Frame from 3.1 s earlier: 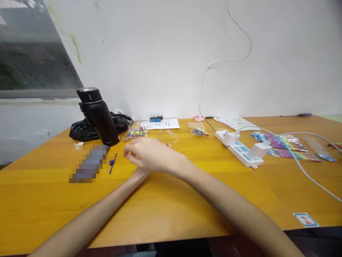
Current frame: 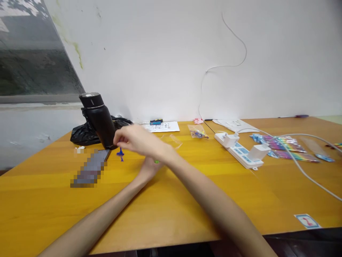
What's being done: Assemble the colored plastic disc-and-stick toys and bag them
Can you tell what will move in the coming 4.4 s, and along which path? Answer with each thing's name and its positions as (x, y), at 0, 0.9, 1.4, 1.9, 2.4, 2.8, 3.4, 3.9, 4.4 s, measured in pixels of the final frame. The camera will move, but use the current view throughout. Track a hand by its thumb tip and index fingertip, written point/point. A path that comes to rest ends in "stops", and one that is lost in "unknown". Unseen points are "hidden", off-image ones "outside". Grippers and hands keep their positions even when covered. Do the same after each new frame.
blue disc-and-stick toy: (121, 153) (158, 142) (157, 143) (156, 146) (157, 145) (157, 145) (156, 144) (164, 151) (160, 150)
clear plastic toy bag: (170, 143) (157, 148) (156, 150) (157, 151) (156, 150) (155, 150) (154, 150) (171, 157) (169, 155)
left hand: (165, 155)/(162, 148) (164, 152)/(157, 145) (164, 151)/(157, 144) (166, 153)/(158, 145) (165, 152)/(157, 143) (164, 150)/(156, 143) (163, 150)/(153, 140) (171, 159)/(167, 145) (168, 157)/(164, 145)
right hand: (120, 143)/(115, 146) (165, 132)/(163, 133) (165, 135)/(161, 136) (162, 141)/(160, 142) (164, 139)/(160, 140) (159, 132)/(157, 136) (164, 136)/(161, 137) (174, 137)/(170, 137) (174, 148)/(174, 150)

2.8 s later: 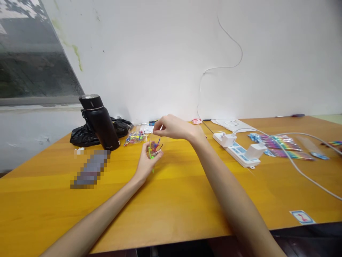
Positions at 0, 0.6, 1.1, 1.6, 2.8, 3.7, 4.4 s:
blue disc-and-stick toy: (157, 145) (155, 144) (163, 151) (159, 151) hidden hidden hidden
clear plastic toy bag: (154, 150) (154, 151) (170, 157) (168, 155) (170, 164) (167, 169) (167, 166)
left hand: (163, 150)/(155, 144) (162, 150)/(152, 141) (170, 158)/(167, 146) (167, 157)/(163, 146) (168, 155)/(168, 147) (166, 152)/(167, 149) (161, 148)/(163, 147)
right hand: (158, 132)/(156, 136) (163, 136)/(160, 137) (173, 137)/(169, 137) (173, 148)/(173, 150) (175, 146)/(174, 148) (180, 141)/(179, 143) (174, 147)/(175, 145)

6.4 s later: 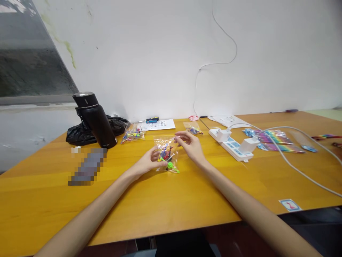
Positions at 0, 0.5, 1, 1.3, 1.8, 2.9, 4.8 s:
clear plastic toy bag: (167, 155) (158, 145) (175, 128) (189, 123) (197, 127) stops
left hand: (166, 164)/(166, 147) (161, 150)/(157, 140) (153, 145)/(154, 145) (155, 148)/(157, 147) (156, 148)/(157, 148) (156, 149)/(158, 149) (128, 137)/(120, 134)
right hand: (176, 137)/(175, 135) (164, 153)/(164, 144) (177, 138)/(178, 131) (192, 129)/(195, 126) (203, 132)/(207, 132) (202, 135)/(204, 134) (178, 150)/(174, 151)

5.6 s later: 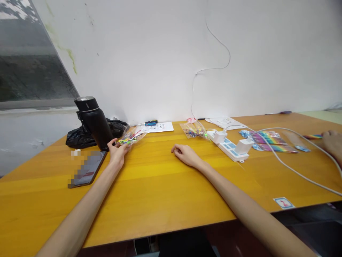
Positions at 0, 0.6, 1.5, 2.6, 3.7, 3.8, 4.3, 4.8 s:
clear plastic toy bag: (131, 138) (160, 150) (160, 151) (159, 150) (141, 145) (139, 143) (153, 144) (156, 145)
green disc-and-stick toy: hidden (153, 150) (153, 151) (153, 151) (133, 142) (130, 141) (143, 143) (151, 146)
left hand: (128, 144)/(117, 140) (152, 153)/(152, 141) (154, 155)/(153, 143) (155, 155)/(154, 140) (129, 136)/(131, 131) (126, 136)/(128, 130) (142, 142)/(143, 130) (152, 149)/(152, 131)
right hand: (176, 152)/(173, 153) (173, 148)/(171, 145) (176, 150)/(175, 147) (170, 157)/(165, 152) (174, 155)/(173, 156) (172, 156)/(172, 156) (169, 147)/(166, 148) (168, 152)/(164, 151)

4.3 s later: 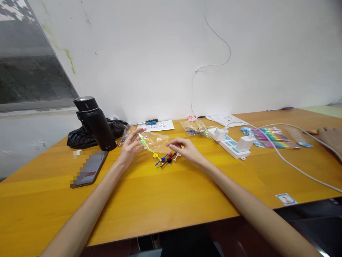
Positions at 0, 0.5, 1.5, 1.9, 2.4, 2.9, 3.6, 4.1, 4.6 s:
clear plastic toy bag: (153, 143) (157, 144) (157, 142) (147, 133) (156, 140) (159, 142) (160, 141) (160, 140) (141, 139)
green disc-and-stick toy: (144, 142) (153, 145) (164, 144) (175, 146) (165, 152) stops
left hand: (143, 142)/(144, 129) (153, 148)/(153, 130) (154, 148)/(151, 132) (140, 138)/(132, 127) (150, 144)/(145, 129) (153, 146)/(150, 131) (151, 150)/(150, 133) (149, 149)/(148, 132) (138, 146)/(131, 134)
right hand: (170, 146)/(167, 147) (169, 150)/(165, 150) (175, 142)/(172, 141) (182, 138)/(180, 138) (175, 151)/(172, 151) (173, 143)/(168, 142) (177, 147)/(172, 131) (178, 142)/(174, 129) (182, 141)/(177, 140)

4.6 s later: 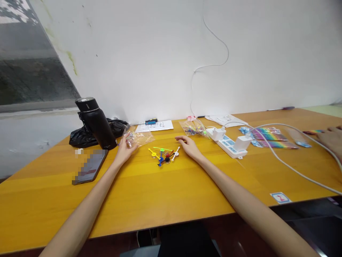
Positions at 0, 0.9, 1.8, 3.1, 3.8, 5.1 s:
green disc-and-stick toy: (162, 149) (162, 149) (162, 149) (162, 149) (162, 149) (159, 156)
white disc-and-stick toy: (176, 153) (174, 159) (174, 159) (173, 145) (172, 147) (156, 154)
yellow disc-and-stick toy: (153, 154) (153, 154) (153, 154) (158, 165) (157, 166) hidden
red disc-and-stick toy: (168, 155) (165, 156) (161, 166) stops
left hand: (138, 145)/(131, 133) (142, 141)/(140, 130) (149, 145)/(154, 142) (165, 158)/(172, 153) (143, 143)/(146, 147) (160, 155)/(160, 161)
right hand: (180, 140)/(175, 139) (170, 156)/(165, 157) (178, 162)/(173, 160) (172, 148)/(171, 147) (172, 147)/(172, 147) (166, 156)/(167, 159)

